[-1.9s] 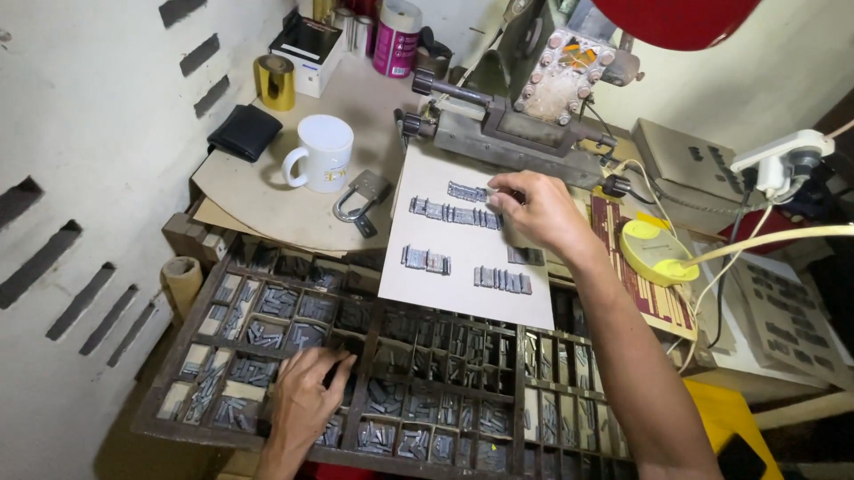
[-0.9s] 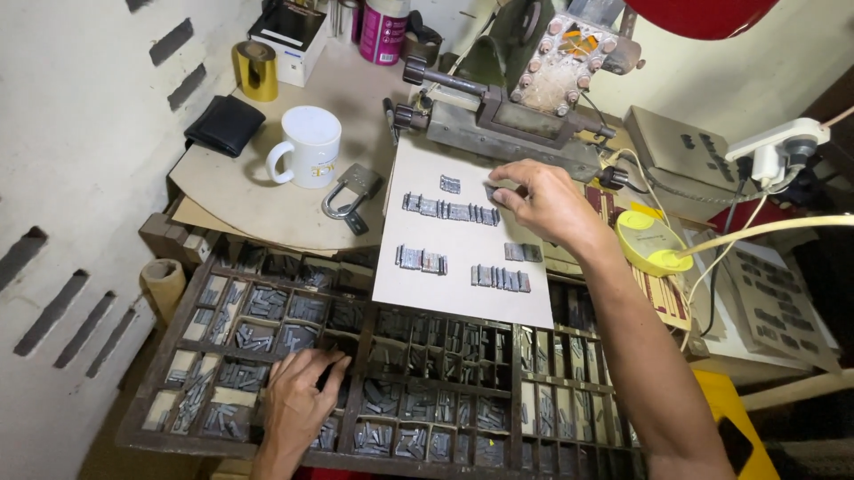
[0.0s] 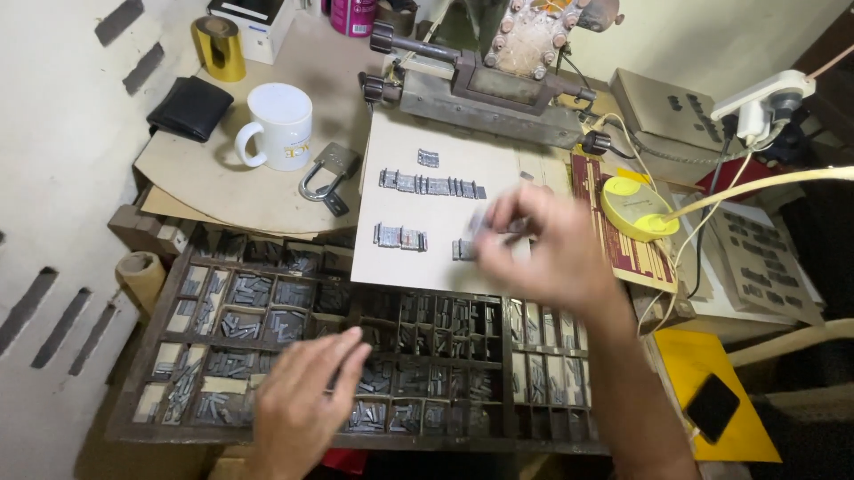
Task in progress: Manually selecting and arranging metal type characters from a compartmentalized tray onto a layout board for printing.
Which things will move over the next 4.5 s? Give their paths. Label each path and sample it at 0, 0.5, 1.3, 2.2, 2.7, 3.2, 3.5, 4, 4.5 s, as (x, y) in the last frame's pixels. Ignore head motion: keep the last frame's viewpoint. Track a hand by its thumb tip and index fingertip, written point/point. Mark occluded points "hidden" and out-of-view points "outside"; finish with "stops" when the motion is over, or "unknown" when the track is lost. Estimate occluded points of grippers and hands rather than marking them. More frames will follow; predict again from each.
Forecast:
short line of metal type: (480, 224) (429, 401) (427, 376) (421, 378) (407, 381) stops
left hand: (364, 361)/(357, 339) (408, 422)/(420, 397) (428, 377)/(436, 366) (428, 379)/(432, 371) (410, 386)/(414, 379) (410, 388)/(412, 377) stops
right hand: (488, 234)/(489, 246) (421, 421)/(425, 392) (434, 380)/(437, 365) (441, 379)/(442, 378) (579, 369)/(579, 363) (526, 283)/(526, 283) (573, 308)/(572, 303) (597, 346)/(617, 329) (603, 363)/(628, 347)

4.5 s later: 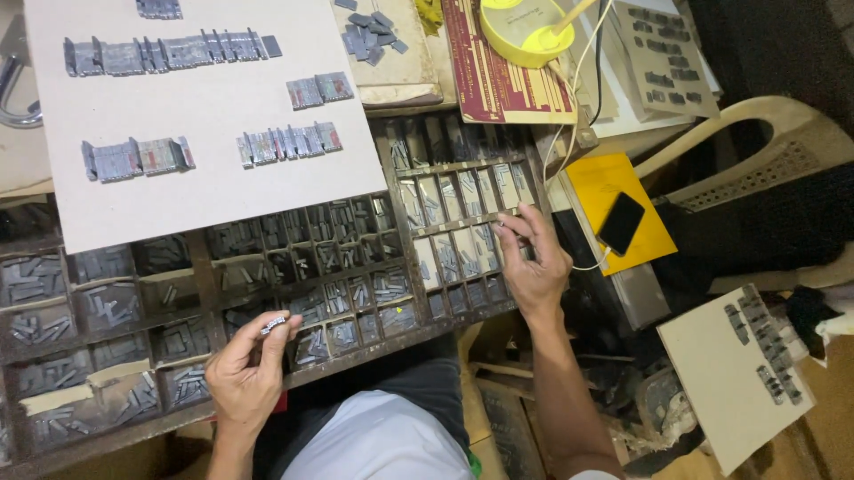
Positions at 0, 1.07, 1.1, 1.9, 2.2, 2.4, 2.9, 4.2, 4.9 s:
short line of metal type: (274, 324) (352, 305) (349, 308) (325, 313) (326, 311) (326, 311) (323, 312) (327, 315) (329, 324)
left hand: (284, 327)/(284, 312) (346, 309)/(353, 298) (345, 310)/(352, 298) (333, 318)/(337, 304) (337, 318)/(340, 304) (334, 317)/(338, 305) (332, 320)/(335, 305) (333, 317)/(338, 303) (329, 327)/(335, 309)
right hand: (501, 229)/(521, 206) (378, 310)/(375, 297) (369, 313)/(367, 298) (424, 283)/(422, 277) (527, 264)/(528, 260) (513, 258)/(518, 250) (513, 270)/(531, 254) (410, 226)/(406, 228) (334, 326)/(333, 316)

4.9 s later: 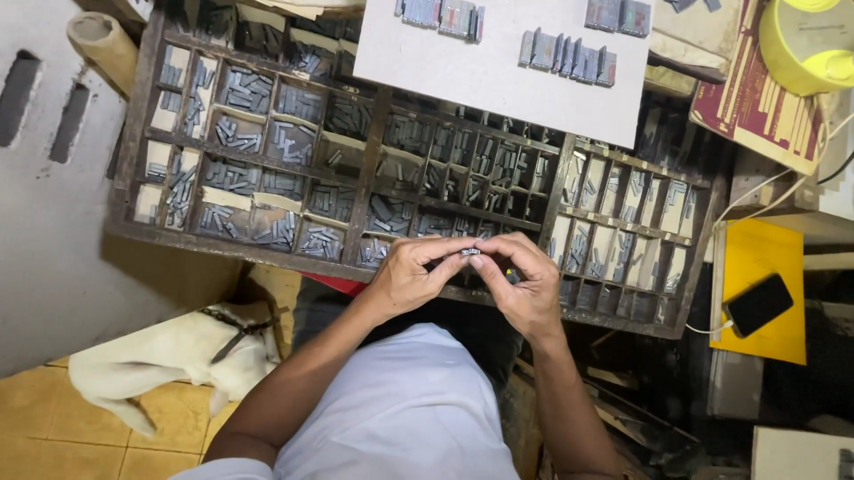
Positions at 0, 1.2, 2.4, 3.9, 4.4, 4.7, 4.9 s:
short line of metal type: (470, 251) (464, 241) (463, 245) (397, 262) (384, 258) (381, 256) (363, 234)
left hand: (467, 253)/(482, 240) (467, 253)/(475, 234) (466, 250)/(476, 239) (397, 261)/(406, 249) (376, 263)/(388, 251) (382, 263)/(381, 238) (365, 228)/(373, 215)
right hand: (473, 255)/(477, 246) (594, 158)/(595, 149) (583, 208)/(596, 197) (377, 178)/(376, 173) (346, 163)/(349, 162) (367, 156)/(360, 150) (373, 184)/(367, 172)

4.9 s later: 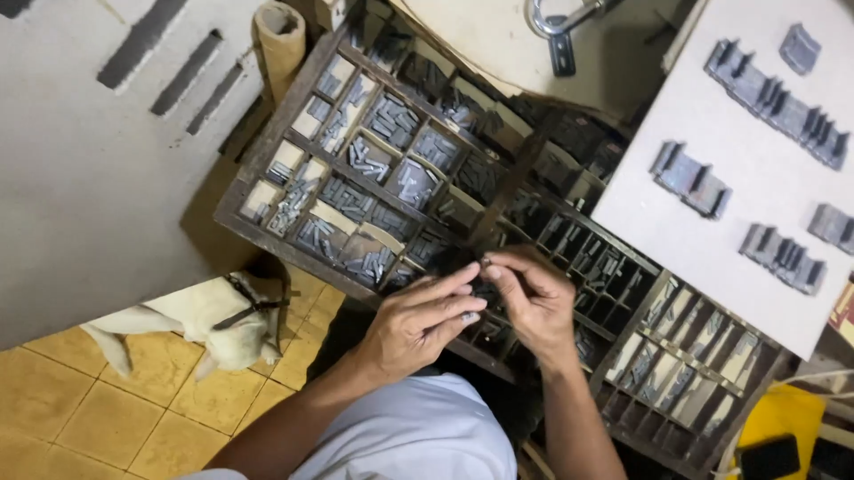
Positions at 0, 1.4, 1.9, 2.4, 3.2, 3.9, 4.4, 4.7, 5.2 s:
short line of metal type: (471, 317) (554, 349) (566, 372) (561, 363) (558, 360) (555, 357) (558, 363) stops
left hand: (475, 312)/(487, 303) (553, 355)/(570, 345) (560, 372)/(589, 362) (557, 364)/(582, 352) (557, 363)/(577, 351) (555, 365)/(568, 351) (558, 367)/(578, 357) stops
right hand: (491, 266)/(489, 253) (635, 341)/(636, 338) (562, 372)/(572, 366) (607, 378)/(606, 378) (660, 410)/(686, 416) (763, 406)/(765, 404) (639, 392)/(642, 383) (633, 392)/(638, 380) (632, 387)/(634, 373)

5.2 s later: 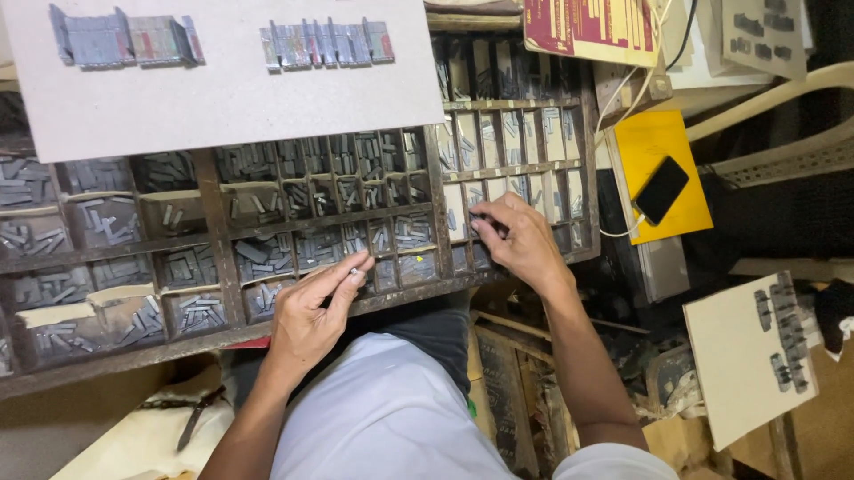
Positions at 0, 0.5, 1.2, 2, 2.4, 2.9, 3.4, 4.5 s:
right hand: (482, 228)/(476, 216) (490, 236)/(499, 230) (469, 225)/(472, 210) (474, 235)/(479, 240) (478, 237)/(480, 237) (490, 238)/(490, 233) (469, 234)/(469, 230) (353, 282)/(354, 268)

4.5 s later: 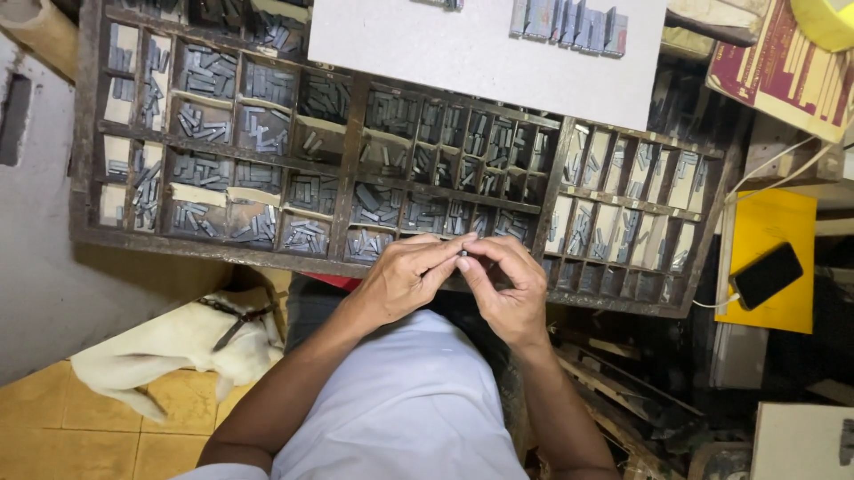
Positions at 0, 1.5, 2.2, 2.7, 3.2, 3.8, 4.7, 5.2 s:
white layout board with type: (487, 47) (487, 47) (487, 47) (487, 47) (487, 47) outside outside outside
small block of metal type: hidden outside outside outside (411, 143) outside (427, 114) (445, 224)
left hand: (454, 258)/(472, 239) (443, 237)/(452, 206) outside outside (380, 120)/(421, 81) outside (439, 135)/(444, 112) (449, 227)/(462, 214)
right hand: (460, 255)/(465, 242) (700, 151)/(710, 129) outside outside (442, 153)/(430, 120) (586, 126)/(615, 93) (513, 188)/(515, 168) (457, 231)/(459, 210)

